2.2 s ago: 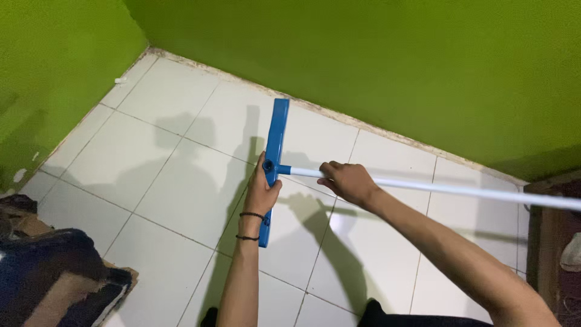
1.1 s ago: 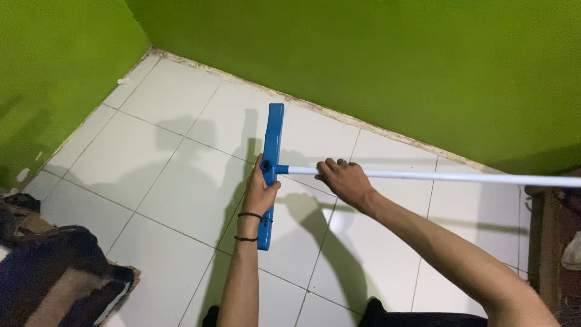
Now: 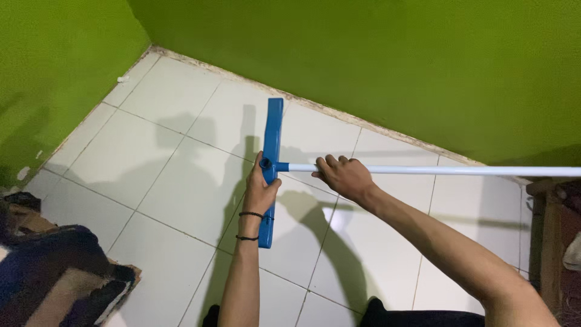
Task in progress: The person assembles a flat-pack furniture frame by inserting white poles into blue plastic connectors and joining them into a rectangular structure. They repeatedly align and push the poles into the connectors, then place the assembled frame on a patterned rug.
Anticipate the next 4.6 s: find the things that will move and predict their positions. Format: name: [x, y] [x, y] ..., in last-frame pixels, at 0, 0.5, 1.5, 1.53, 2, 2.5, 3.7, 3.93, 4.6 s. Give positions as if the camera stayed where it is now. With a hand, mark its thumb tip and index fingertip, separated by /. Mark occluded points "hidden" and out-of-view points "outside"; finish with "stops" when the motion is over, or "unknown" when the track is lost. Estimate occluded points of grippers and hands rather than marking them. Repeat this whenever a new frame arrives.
blue plastic connector bar: [270, 170] [274, 171] [275, 169] stops
white pole: [436, 170] [435, 194] [435, 188] [436, 189] [435, 202] [437, 183] [438, 206] [438, 216] [438, 183]
left hand: [277, 181]/[258, 151] [280, 186]/[264, 152] [281, 185]/[265, 151] [282, 185]/[266, 150] [281, 184]/[265, 147] [284, 186]/[268, 155] [286, 184]/[273, 149] [286, 182]/[274, 146] [285, 181]/[268, 149]
right hand: [315, 176]/[325, 166] [310, 174]/[332, 185] [313, 174]/[334, 182] [314, 173]/[336, 184] [317, 183]/[327, 183] [314, 174]/[337, 181] [316, 171]/[337, 188] [317, 172]/[334, 190] [313, 170]/[327, 177]

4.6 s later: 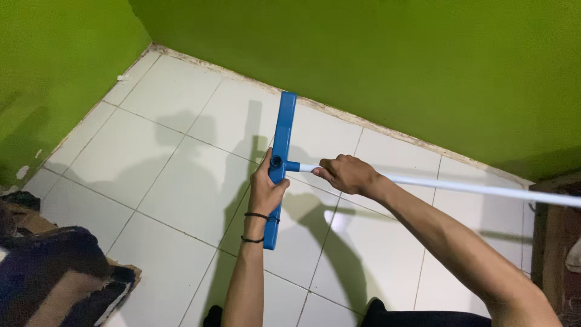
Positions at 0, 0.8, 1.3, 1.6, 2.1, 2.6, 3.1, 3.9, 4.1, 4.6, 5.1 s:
white pole: [440, 183] [439, 176] [440, 184] [439, 203] [439, 186] [439, 193] [439, 215] [439, 175] [440, 194] [438, 213] [438, 184]
right hand: [314, 170]/[327, 176] [314, 175]/[323, 169] [314, 175]/[330, 177] [316, 171]/[337, 185] [317, 180]/[325, 172] [313, 174]/[334, 183] [317, 177]/[330, 192] [314, 176]/[326, 166] [312, 177]/[328, 179] [315, 176]/[325, 186] [312, 178]/[324, 171]

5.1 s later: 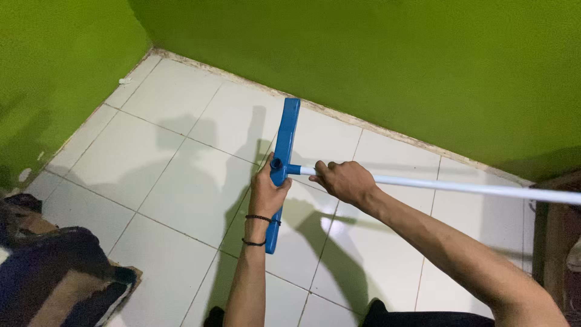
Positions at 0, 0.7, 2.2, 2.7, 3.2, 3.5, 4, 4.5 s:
white pole: [440, 185] [443, 203] [442, 181] [441, 201] [441, 183] [441, 181] [441, 201] [441, 175]
right hand: [314, 179]/[326, 172] [316, 184]/[323, 180] [316, 178]/[329, 170] [319, 171]/[338, 187] [318, 179]/[326, 169] [319, 176]/[330, 173] [319, 170]/[334, 187] [318, 176]/[324, 168]

